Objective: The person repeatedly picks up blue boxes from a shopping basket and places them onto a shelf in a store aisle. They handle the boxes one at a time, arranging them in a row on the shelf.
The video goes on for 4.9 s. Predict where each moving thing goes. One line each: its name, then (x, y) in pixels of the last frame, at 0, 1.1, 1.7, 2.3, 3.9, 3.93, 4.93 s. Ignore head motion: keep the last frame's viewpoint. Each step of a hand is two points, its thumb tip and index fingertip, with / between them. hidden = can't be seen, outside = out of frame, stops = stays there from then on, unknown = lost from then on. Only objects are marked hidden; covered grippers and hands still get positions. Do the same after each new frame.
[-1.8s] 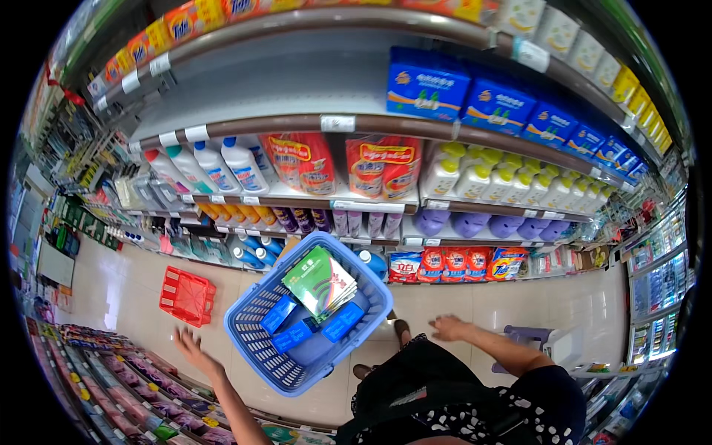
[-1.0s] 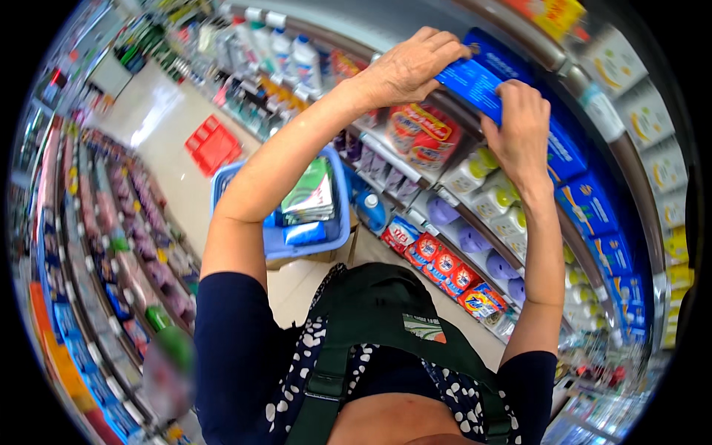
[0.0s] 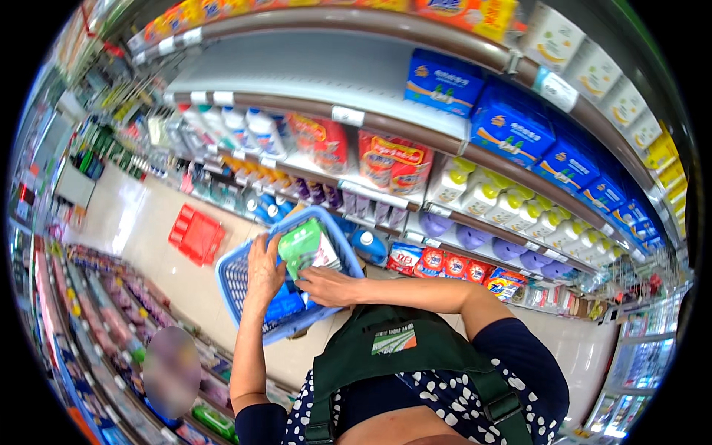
blue mosquito repellent box: (443, 82) (297, 191) (258, 268) hidden hidden hidden hidden
blue mosquito repellent box: hidden hidden hidden hidden (503, 109) (503, 109) (515, 132)
left hand: (282, 264)/(278, 235) (283, 208)/(275, 172) (246, 274)/(235, 253) (461, 143)/(460, 90) (268, 274)/(248, 250) (278, 266)/(259, 241) (492, 138)/(503, 108)
right hand: (312, 295)/(301, 284) (329, 204)/(315, 161) (278, 265)/(262, 252) (510, 146)/(531, 116) (312, 292)/(294, 271) (319, 289)/(302, 268) (530, 153)/(533, 114)

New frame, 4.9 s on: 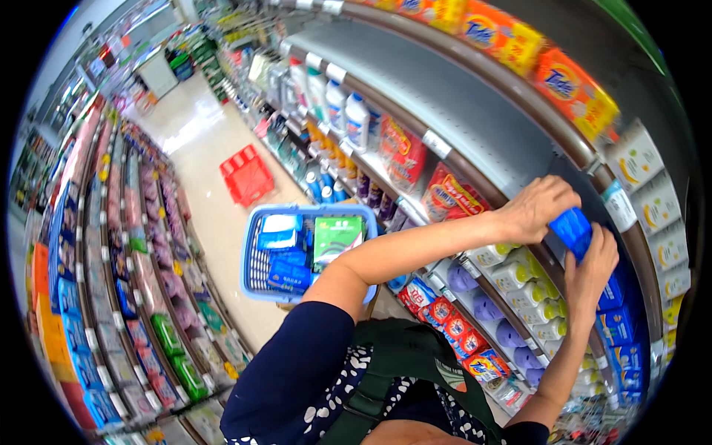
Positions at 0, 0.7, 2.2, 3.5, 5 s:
blue mosquito repellent box: (571, 230) (285, 258) hidden hidden hidden
blue mosquito repellent box: hidden hidden (614, 259) (614, 259) (343, 267)
left hand: (549, 226)/(571, 204) (279, 273)/(275, 242) (577, 289)/(599, 281) (423, 240)/(443, 218) (330, 280)/(339, 249)
right hand: (575, 256)/(593, 222) (303, 271)/(302, 245) (594, 320)/(624, 293) (417, 295)/(420, 274) (357, 285)/(362, 254)

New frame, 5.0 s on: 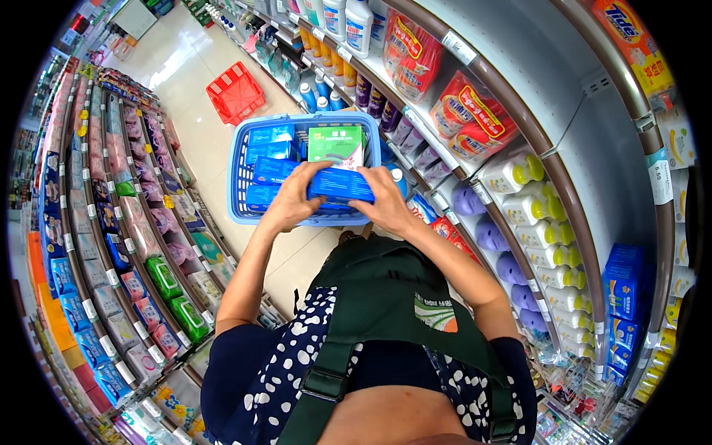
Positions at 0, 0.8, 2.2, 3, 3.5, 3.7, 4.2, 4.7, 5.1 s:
blue mosquito repellent box: (623, 289) (623, 289) (372, 171) (331, 139) stops
blue mosquito repellent box: hidden hidden (628, 271) (628, 271) (627, 273) (627, 268) (548, 253) (326, 187) (329, 184)
left hand: (325, 200)/(333, 165) (546, 243)/(580, 228) (350, 175)/(350, 143) (456, 191)/(471, 162) (623, 267)/(642, 248) (624, 266)/(638, 247) (521, 255)/(556, 244) (310, 187)/(290, 155) (432, 195)/(445, 158)
right hand: (356, 204)/(360, 170) (550, 259)/(574, 248) (383, 186)/(400, 152) (443, 226)/(463, 204) (622, 280)/(645, 272) (620, 280)/(641, 267) (542, 268)/(576, 248) (341, 180)/(354, 154) (414, 226)/(428, 202)

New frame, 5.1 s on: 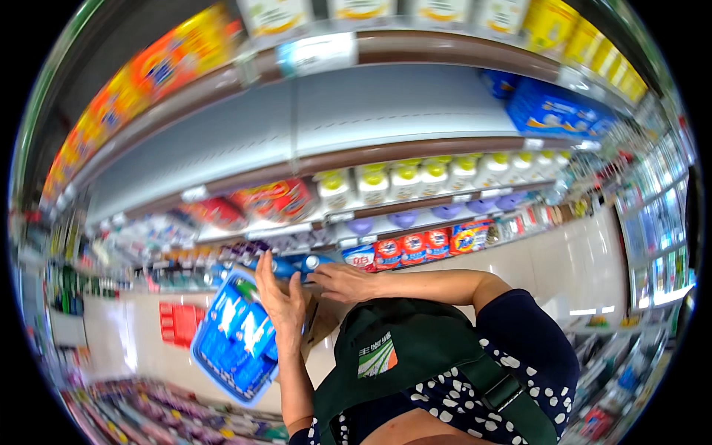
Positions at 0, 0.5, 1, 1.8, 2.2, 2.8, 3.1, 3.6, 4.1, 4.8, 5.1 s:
blue mosquito repellent box: (544, 110) (544, 110) (550, 115) (245, 315) (190, 342) (197, 347) stops
blue mosquito repellent box: (500, 82) (500, 82) (500, 82) (500, 82) (500, 82) (500, 82) (500, 82) (510, 94) (533, 110) (262, 299) (219, 307)
left hand: (295, 276)/(269, 253) (523, 143)/(512, 91) (527, 126)/(532, 89) (257, 343)/(215, 323) (200, 365)/(176, 346) (205, 319)/(174, 311) (364, 203)/(363, 168) (506, 74)/(493, 50) (508, 124)/(510, 85) (252, 294)/(234, 294) (218, 310)/(204, 310)
right hand: (327, 294)/(312, 274) (565, 124)/(582, 114) (556, 135)/(574, 115) (272, 316)/(236, 286) (211, 343)/(187, 324) (266, 331)/(240, 320) (393, 224)/(387, 201) (526, 87)/(529, 75) (539, 133)/(552, 117) (281, 273)/(271, 258) (242, 305)/(224, 277)

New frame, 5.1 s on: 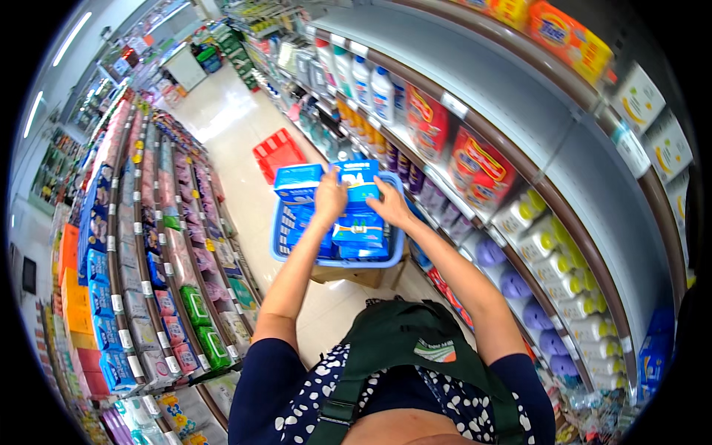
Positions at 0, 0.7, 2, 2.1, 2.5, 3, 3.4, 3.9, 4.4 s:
blue mosquito repellent box: (653, 362) (653, 362) (643, 353) (638, 345) (477, 236) (351, 226) stops
left hand: (349, 182)/(338, 169) (515, 265)/(530, 251) (619, 363)/(643, 334) (607, 360)/(633, 336) (457, 266)/(450, 231) (341, 228)/(316, 211) (425, 230)/(414, 200) (629, 347)/(652, 322) (655, 331)/(663, 312)
right hand: (371, 201)/(382, 170) (483, 284)/(499, 264) (623, 376)/(634, 383) (614, 373)/(627, 383) (493, 262)/(505, 245) (373, 240)/(384, 212) (421, 280)/(431, 254) (636, 359)/(649, 359) (657, 343)/(661, 343)

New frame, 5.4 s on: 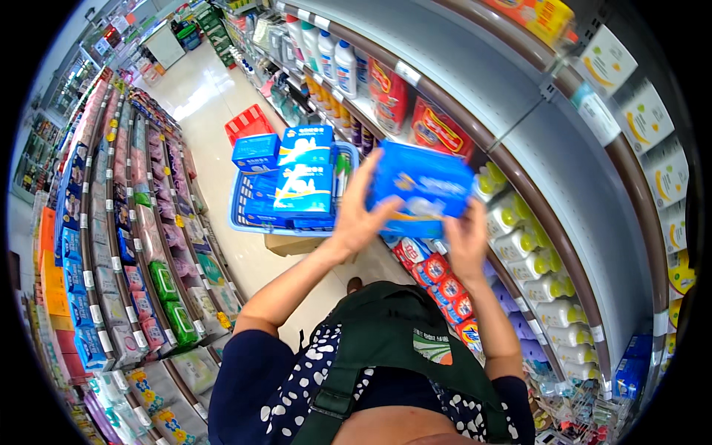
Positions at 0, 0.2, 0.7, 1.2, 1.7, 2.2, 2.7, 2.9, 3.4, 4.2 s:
blue mosquito repellent box: (421, 191) (307, 150) (291, 149) (291, 149) (291, 149) (291, 149) (291, 149) (291, 149) hidden hidden
blue mosquito repellent box: (631, 375) (631, 375) (631, 375) (631, 375) (626, 383) (631, 337) (541, 287) (403, 227) (274, 133) (457, 212)
left hand: (393, 202)/(372, 152) (283, 143)/(278, 137) (278, 145)/(259, 127) (530, 296)/(555, 278) (619, 391)/(640, 358) (610, 340)/(633, 311) (503, 309)/(522, 278) (382, 229)/(350, 183) (256, 127)/(256, 122) (543, 290)/(566, 278)
right hand: (442, 218)/(460, 196) (334, 168)/(347, 137) (322, 198)/(331, 168) (531, 308)/(559, 302) (631, 398)/(631, 398) (611, 366)/(622, 367) (545, 300)/(567, 285) (434, 226)/(447, 193) (302, 149)/(305, 124) (534, 310)/(554, 299)

